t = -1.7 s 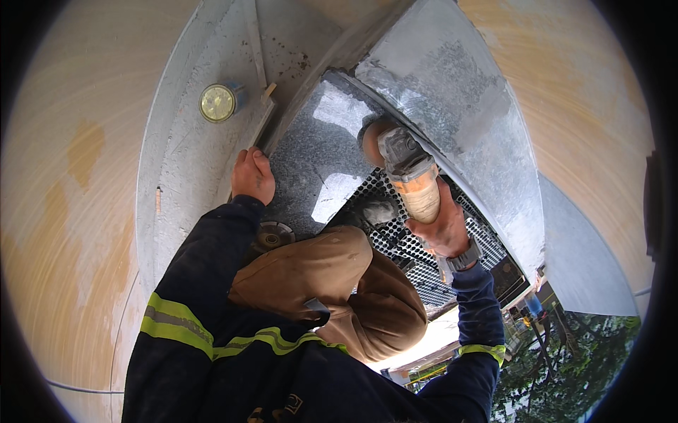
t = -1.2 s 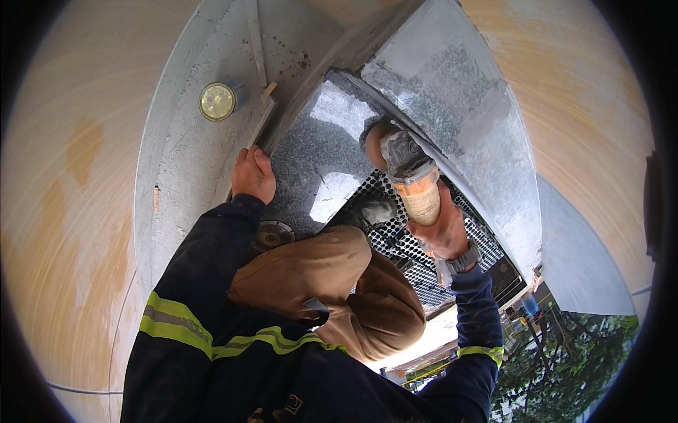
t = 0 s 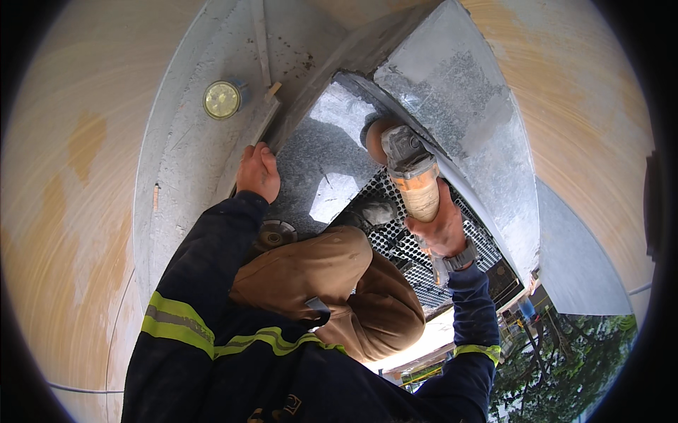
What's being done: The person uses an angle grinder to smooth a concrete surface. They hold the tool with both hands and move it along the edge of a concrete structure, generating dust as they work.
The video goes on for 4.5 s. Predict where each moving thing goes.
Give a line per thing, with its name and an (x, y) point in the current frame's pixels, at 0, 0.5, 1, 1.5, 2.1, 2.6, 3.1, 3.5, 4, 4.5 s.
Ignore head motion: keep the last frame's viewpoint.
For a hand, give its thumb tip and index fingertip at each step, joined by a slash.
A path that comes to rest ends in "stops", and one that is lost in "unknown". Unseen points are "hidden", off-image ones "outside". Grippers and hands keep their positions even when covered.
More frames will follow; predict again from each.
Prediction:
orange angle grinder: (415, 183) (414, 184) (416, 184) (412, 181) (408, 181) (410, 176) (409, 175) (407, 173) stops
right hand: (409, 219)/(425, 176) (406, 219)/(425, 177) (405, 220)/(426, 180) (398, 218)/(422, 177) (400, 218)/(420, 174) (404, 215)/(421, 170) (402, 215)/(421, 170) (398, 214)/(420, 168) (391, 215)/(413, 176) (389, 214)/(411, 176)

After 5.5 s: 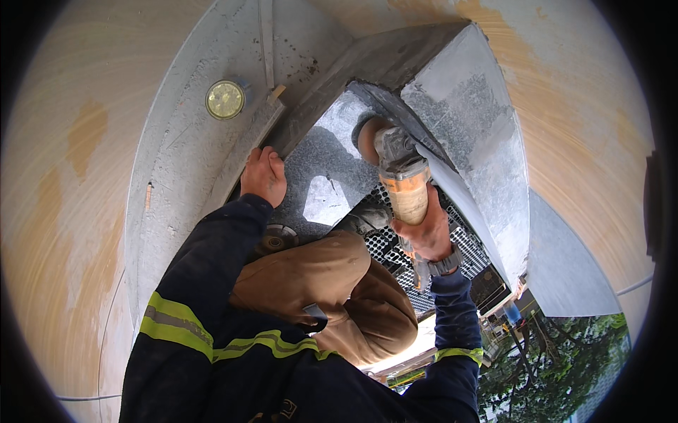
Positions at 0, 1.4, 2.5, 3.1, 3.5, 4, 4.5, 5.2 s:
orange angle grinder: (405, 184) (403, 180) (402, 177) (402, 177) (400, 175) (399, 171) stops
right hand: (391, 219)/(414, 184) (395, 217)/(415, 175) (393, 214)/(413, 172) (389, 217)/(411, 175) (389, 214)/(411, 172) (388, 213)/(408, 171) (389, 213)/(411, 170) (385, 209)/(408, 165)

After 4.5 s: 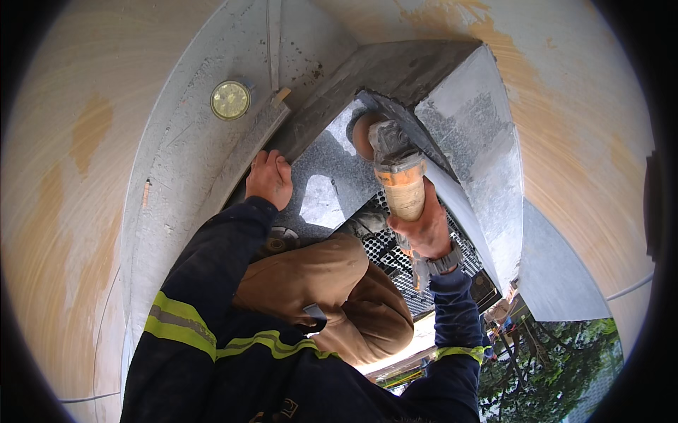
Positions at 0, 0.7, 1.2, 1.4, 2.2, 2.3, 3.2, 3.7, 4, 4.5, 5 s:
orange angle grinder: (402, 178) (400, 174) (397, 174) (395, 176) (393, 171) (393, 168) (391, 166) (387, 167) stops
right hand: (390, 219)/(412, 177) (387, 215)/(409, 173) (388, 215)/(410, 173) (386, 217)/(407, 173) (382, 212)/(405, 170) (381, 210)/(404, 169) (380, 209)/(402, 167) (378, 208)/(400, 164) stops

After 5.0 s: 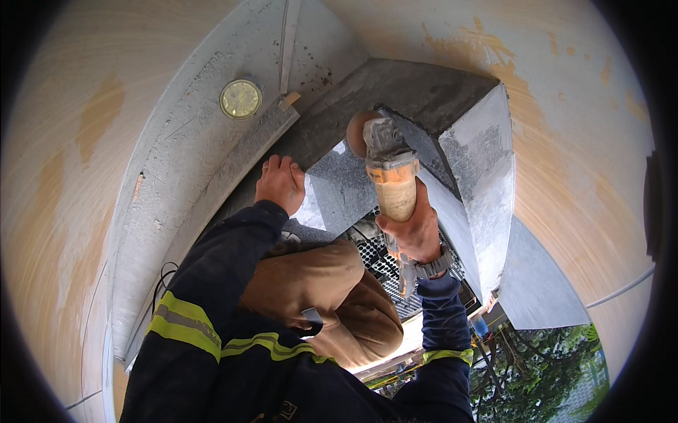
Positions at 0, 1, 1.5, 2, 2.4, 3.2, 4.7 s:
orange angle grinder: (393, 177) (397, 174) (394, 182) (397, 180) (397, 183) (405, 257) (367, 194)
right hand: (384, 216)/(405, 176) (384, 216)/(405, 176) (384, 221)/(406, 180) (385, 220)/(405, 182) (385, 223)/(406, 184) (381, 291)/(417, 255) (334, 221)/(378, 206)

